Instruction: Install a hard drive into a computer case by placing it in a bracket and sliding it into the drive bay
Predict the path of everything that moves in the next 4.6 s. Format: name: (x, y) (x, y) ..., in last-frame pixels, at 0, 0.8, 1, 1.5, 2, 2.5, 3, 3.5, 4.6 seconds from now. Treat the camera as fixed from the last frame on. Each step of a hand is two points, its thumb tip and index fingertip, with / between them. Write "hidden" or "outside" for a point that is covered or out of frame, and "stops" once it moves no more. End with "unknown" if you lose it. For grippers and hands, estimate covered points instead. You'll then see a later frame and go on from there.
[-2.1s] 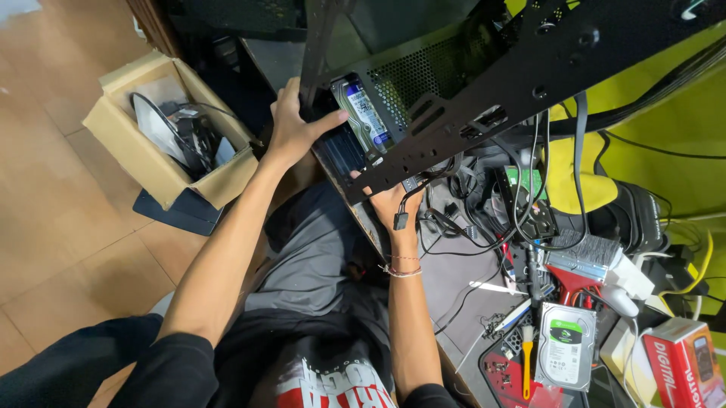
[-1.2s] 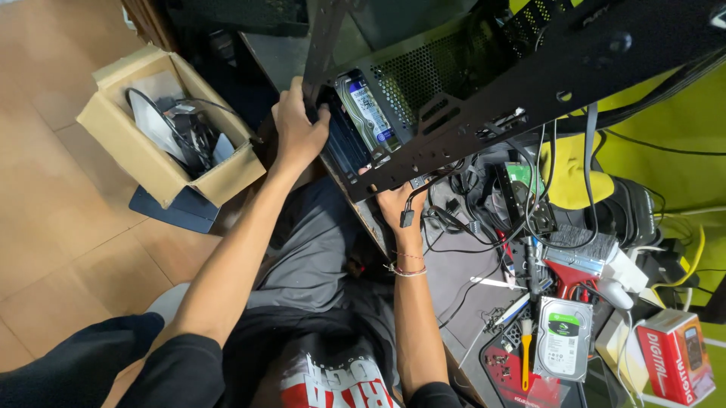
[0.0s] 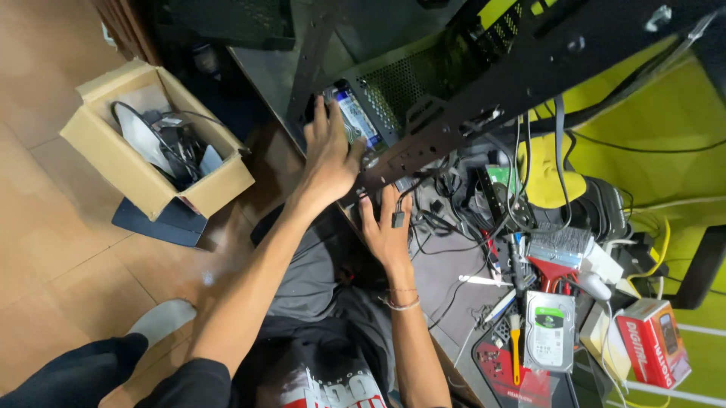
black computer case: (448, 68) (429, 85) stops
left hand: (364, 144)/(333, 101) (344, 187)/(342, 180) (346, 190)/(345, 181) (345, 171)/(350, 160) (357, 167)/(340, 166) stops
right hand: (363, 207)/(375, 182) (364, 204)/(381, 180) (363, 205)/(381, 180) (366, 204)/(384, 178) (364, 201)/(394, 174) (360, 187)/(391, 170) (357, 190)/(381, 176) (358, 183)/(383, 177) (361, 177)/(387, 182)

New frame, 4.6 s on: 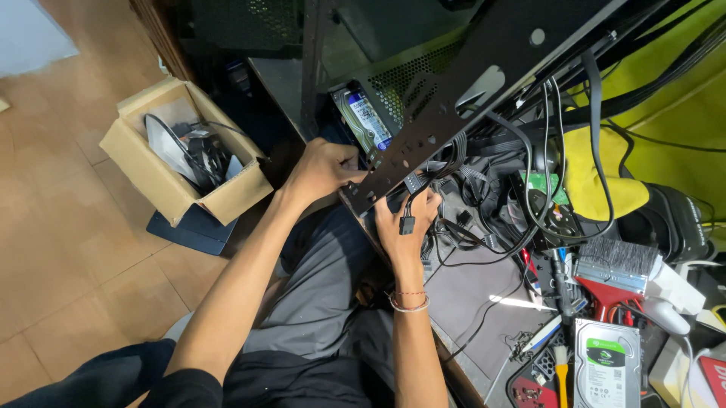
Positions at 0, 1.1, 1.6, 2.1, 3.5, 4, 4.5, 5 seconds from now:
right hand: (371, 184)/(399, 189) (375, 195)/(404, 178) (374, 195)/(404, 173) (377, 197)/(400, 173) (374, 196)/(400, 177) (380, 199)/(409, 183) (377, 203)/(404, 185) (377, 208)/(403, 189)

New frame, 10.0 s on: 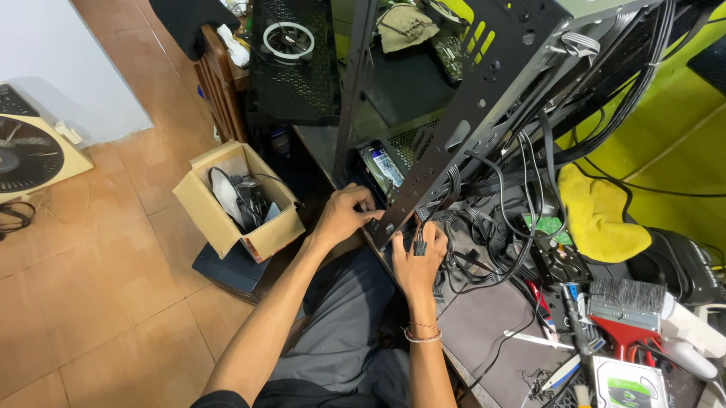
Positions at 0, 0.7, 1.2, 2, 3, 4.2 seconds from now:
black computer case: (471, 91) (471, 91) (471, 91) (471, 91) (451, 114) (446, 113)
left hand: (386, 217)/(372, 211) (386, 217)/(371, 211) (386, 216)/(371, 212) (387, 217)/(370, 212) (351, 157)/(348, 143) (348, 152)/(346, 148)
right hand: (400, 239)/(416, 220) (401, 238)/(418, 224) (399, 236)/(420, 223) (401, 238)/(417, 218) (398, 229)/(413, 207) (398, 230)/(404, 212)

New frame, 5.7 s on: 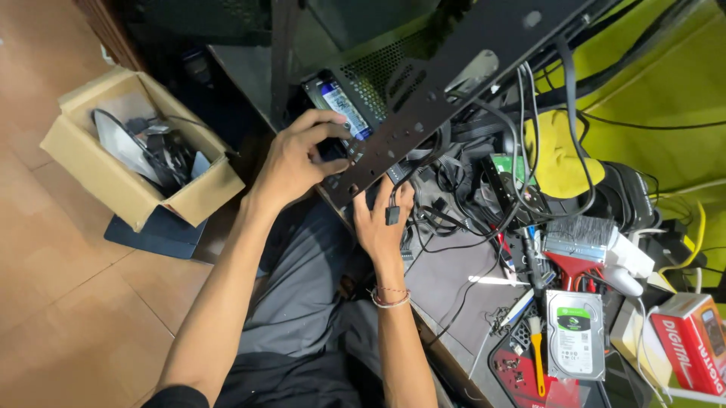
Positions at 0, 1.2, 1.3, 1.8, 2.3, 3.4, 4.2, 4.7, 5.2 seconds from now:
black computer case: (414, 62) (414, 62) (414, 62) (395, 85) (378, 57) (384, 74) (399, 85) (401, 86) (421, 94)
hard drive with blue label: (340, 109) (329, 93) (329, 92) (348, 118) stops
left hand: (346, 163)/(349, 136) (356, 164)/(364, 139) (353, 161)/(363, 138) (297, 133)/(277, 119) (284, 93)/(279, 81) (286, 86)/(282, 92) (288, 102)/(276, 108) (300, 109)/(281, 114) (321, 141)/(298, 139)
right hand: (352, 187)/(378, 162) (368, 195)/(386, 173) (370, 195)/(386, 174) (361, 188)/(391, 176) (322, 166)/(354, 186) (315, 169)/(354, 183) (334, 178)/(377, 190) (369, 193)/(383, 189) (379, 184)/(399, 183)

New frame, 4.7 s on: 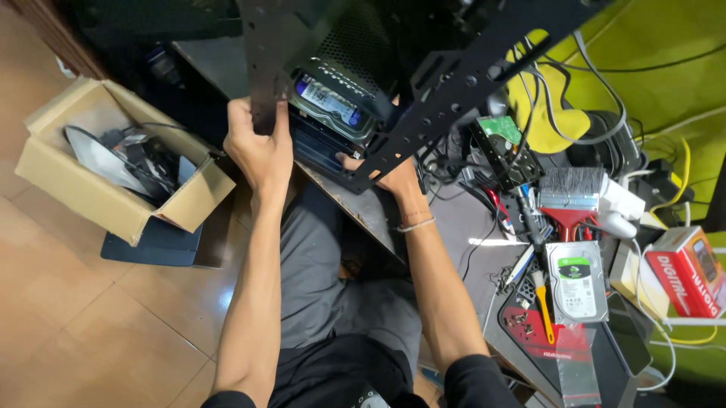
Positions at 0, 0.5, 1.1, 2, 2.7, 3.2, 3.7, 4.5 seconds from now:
black computer case: (380, 62) (391, 64) (440, 90) (439, 103) (429, 110) stops
hard drive with blue label: (329, 104) (329, 104) (329, 104) (329, 104) (329, 104) (388, 136) (378, 132) (376, 129)
left hand: (281, 100)/(262, 108) (308, 130)/(283, 131) (365, 163)/(333, 164) (385, 168)/(354, 129) (410, 201)/(380, 196) (427, 167)/(430, 143) (421, 160)/(420, 133) (406, 170)/(386, 124)
right hand: (361, 175)/(375, 169) (370, 165)/(389, 161) (420, 187)/(431, 164) (418, 166)/(440, 138) (432, 157)/(444, 147) (437, 168)/(441, 147) stops

